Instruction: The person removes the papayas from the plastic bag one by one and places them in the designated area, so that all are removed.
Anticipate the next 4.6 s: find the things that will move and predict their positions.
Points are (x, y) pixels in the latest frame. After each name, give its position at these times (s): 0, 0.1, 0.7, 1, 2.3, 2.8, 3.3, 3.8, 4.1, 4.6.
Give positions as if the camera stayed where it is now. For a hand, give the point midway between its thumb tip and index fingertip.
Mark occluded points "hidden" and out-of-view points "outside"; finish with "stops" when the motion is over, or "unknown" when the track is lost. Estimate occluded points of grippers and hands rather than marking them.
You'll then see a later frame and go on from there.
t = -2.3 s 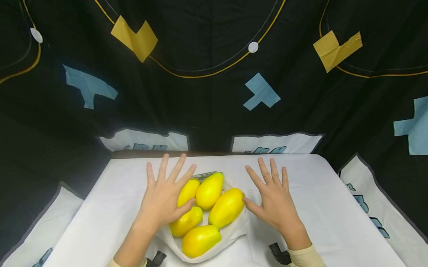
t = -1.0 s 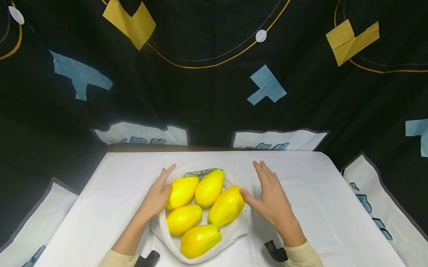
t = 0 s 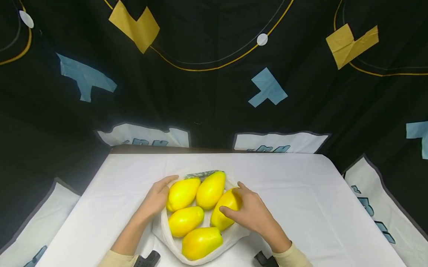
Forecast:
yellow papaya: (227, 208) (227, 209) (228, 210) (228, 211) (232, 204) (242, 191) (250, 186) (259, 188) (262, 190) (264, 191)
right hand: (222, 197) (220, 198) (219, 202) (218, 202) (222, 196) (233, 182) (242, 178) (250, 179) (253, 180) (255, 182)

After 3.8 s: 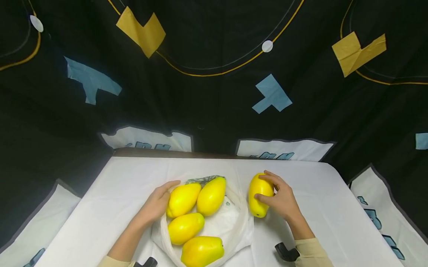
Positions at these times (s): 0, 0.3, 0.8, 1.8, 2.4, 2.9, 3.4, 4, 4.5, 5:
right hand: (252, 185) (255, 187) (257, 188) (260, 177) (244, 175) (227, 177) (213, 184) (204, 192) (204, 194) (208, 194)

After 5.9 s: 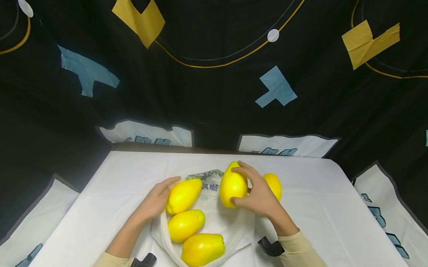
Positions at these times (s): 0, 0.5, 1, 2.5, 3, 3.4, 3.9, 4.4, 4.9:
yellow papaya: (233, 185) (242, 182) (259, 180) (289, 194) (294, 200) stops
right hand: (226, 184) (236, 181) (254, 180) (280, 193) (285, 197) (286, 200) (285, 200) (291, 186) (273, 185)

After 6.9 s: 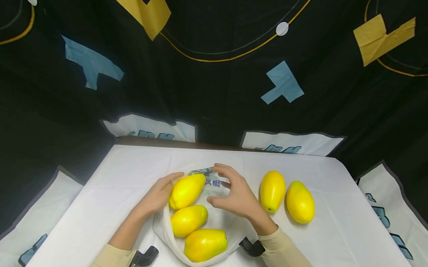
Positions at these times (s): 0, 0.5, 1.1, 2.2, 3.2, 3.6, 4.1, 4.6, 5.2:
yellow papaya: (187, 191) (187, 191) (186, 191) (189, 192) (199, 190) (204, 189) (212, 187) (225, 185) (240, 181)
right hand: (205, 183) (191, 183) (182, 188) (181, 187) (191, 188) (196, 188) (205, 186) (218, 184) (234, 180)

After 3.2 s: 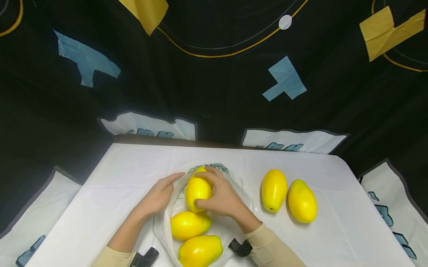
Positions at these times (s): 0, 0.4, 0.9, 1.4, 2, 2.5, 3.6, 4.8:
yellow papaya: (199, 190) (204, 189) (212, 188) (226, 185) (241, 181) (256, 180) (295, 182) (326, 193)
right hand: (191, 188) (196, 188) (205, 186) (219, 184) (235, 180) (251, 180) (287, 181) (317, 189)

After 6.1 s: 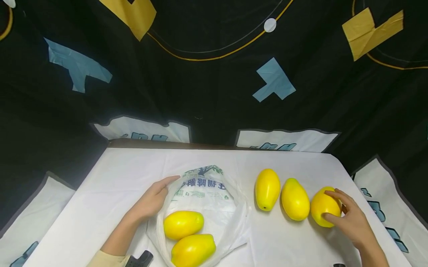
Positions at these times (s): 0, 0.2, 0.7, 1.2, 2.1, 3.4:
right hand: (317, 201) (314, 202) (313, 198) (317, 178) (257, 179) (199, 201)

